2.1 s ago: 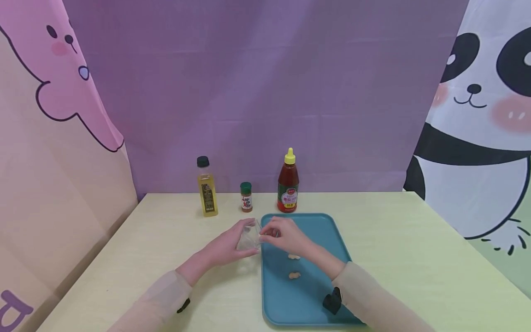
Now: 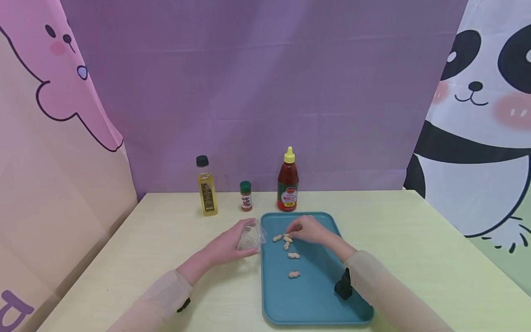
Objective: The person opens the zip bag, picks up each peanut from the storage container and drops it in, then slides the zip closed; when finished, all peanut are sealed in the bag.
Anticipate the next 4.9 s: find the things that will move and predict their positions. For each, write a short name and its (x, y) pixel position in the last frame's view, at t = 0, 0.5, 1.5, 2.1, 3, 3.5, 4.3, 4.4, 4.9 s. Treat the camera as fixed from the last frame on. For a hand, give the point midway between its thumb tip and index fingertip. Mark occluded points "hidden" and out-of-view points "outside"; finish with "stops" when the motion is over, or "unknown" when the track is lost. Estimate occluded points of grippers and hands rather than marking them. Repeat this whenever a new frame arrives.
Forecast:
peanut in shell: (287, 234) (288, 235) (288, 230) (273, 225) (258, 235) hidden hidden hidden hidden
right hand: (297, 231) (298, 231) (297, 229) (283, 224) (270, 232) (274, 229) (295, 227) (296, 227) (298, 236)

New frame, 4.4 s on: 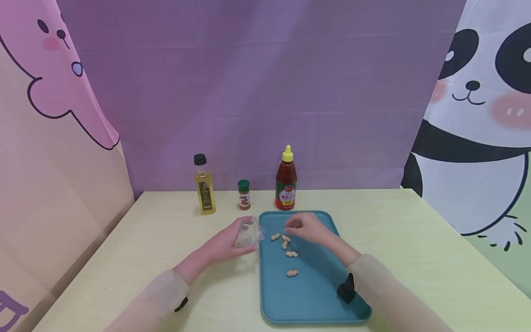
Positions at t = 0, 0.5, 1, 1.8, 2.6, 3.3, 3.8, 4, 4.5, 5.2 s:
peanut in shell: (286, 238) (285, 238) (286, 238) (289, 235) (272, 225) (256, 233) hidden hidden hidden hidden
right hand: (294, 226) (296, 234) (296, 234) (298, 233) (281, 225) (268, 230) (270, 229) (273, 227) (288, 229) (293, 240)

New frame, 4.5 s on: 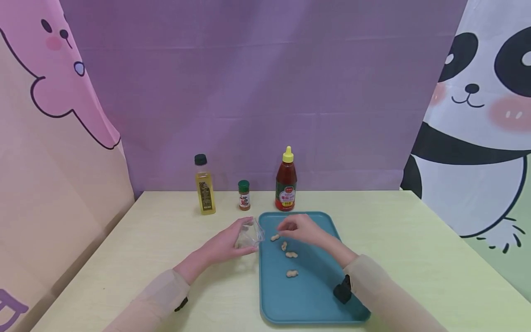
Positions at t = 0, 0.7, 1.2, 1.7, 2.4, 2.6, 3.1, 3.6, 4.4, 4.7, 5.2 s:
peanut in shell: (285, 246) (285, 247) (285, 246) (285, 245) (281, 232) (277, 230) (264, 230) (259, 234) hidden hidden hidden
right hand: (288, 230) (292, 241) (295, 243) (296, 241) (291, 232) (286, 229) (275, 229) (270, 232) (278, 222) (283, 221) (284, 232)

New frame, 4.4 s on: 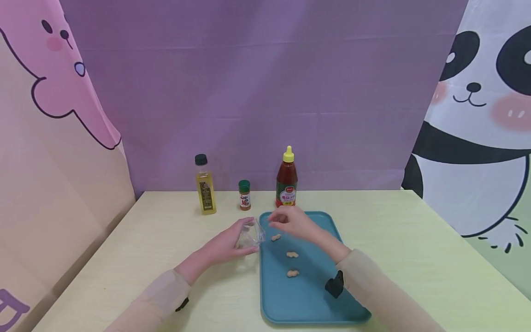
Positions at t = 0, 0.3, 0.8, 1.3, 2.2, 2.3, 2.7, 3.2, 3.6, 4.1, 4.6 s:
peanut in shell: (276, 237) (276, 237) (275, 238) (276, 241) (279, 228) (278, 225) (269, 227) (258, 234) hidden hidden hidden
right hand: (279, 222) (283, 221) (285, 232) (286, 236) (288, 225) (288, 224) (280, 225) (270, 231) (270, 231) (280, 231) (293, 240)

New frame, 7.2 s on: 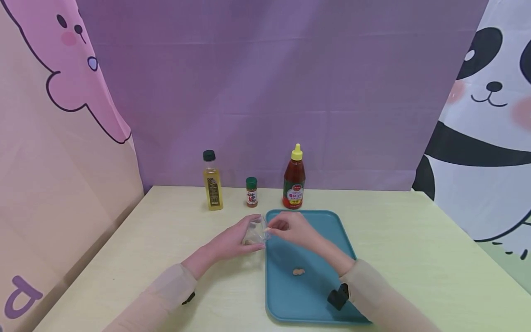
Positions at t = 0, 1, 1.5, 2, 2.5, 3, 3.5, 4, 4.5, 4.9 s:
peanut in shell: (299, 271) (299, 271) (299, 271) (299, 271) (297, 272) (298, 270) (294, 248) (279, 233) (266, 232) hidden
right hand: (277, 228) (287, 231) (302, 243) (305, 259) (307, 268) (308, 267) (303, 247) (289, 232) (278, 230) (277, 230)

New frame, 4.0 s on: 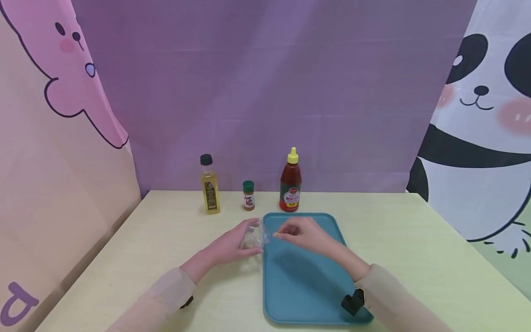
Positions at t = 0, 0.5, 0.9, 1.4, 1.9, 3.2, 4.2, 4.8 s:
clear plastic zip bag: (254, 236) (253, 236) (251, 236) (251, 234) (249, 235) (282, 226) (286, 234) (286, 232)
peanut in shell: (276, 235) (263, 234) hidden hidden hidden hidden hidden hidden
left hand: (270, 230) (270, 230) (270, 229) (269, 227) (261, 214) (276, 206) (289, 211) (281, 212)
right hand: (286, 234) (275, 232) (274, 232) (274, 234) (272, 230) (308, 202) (293, 213) (298, 212)

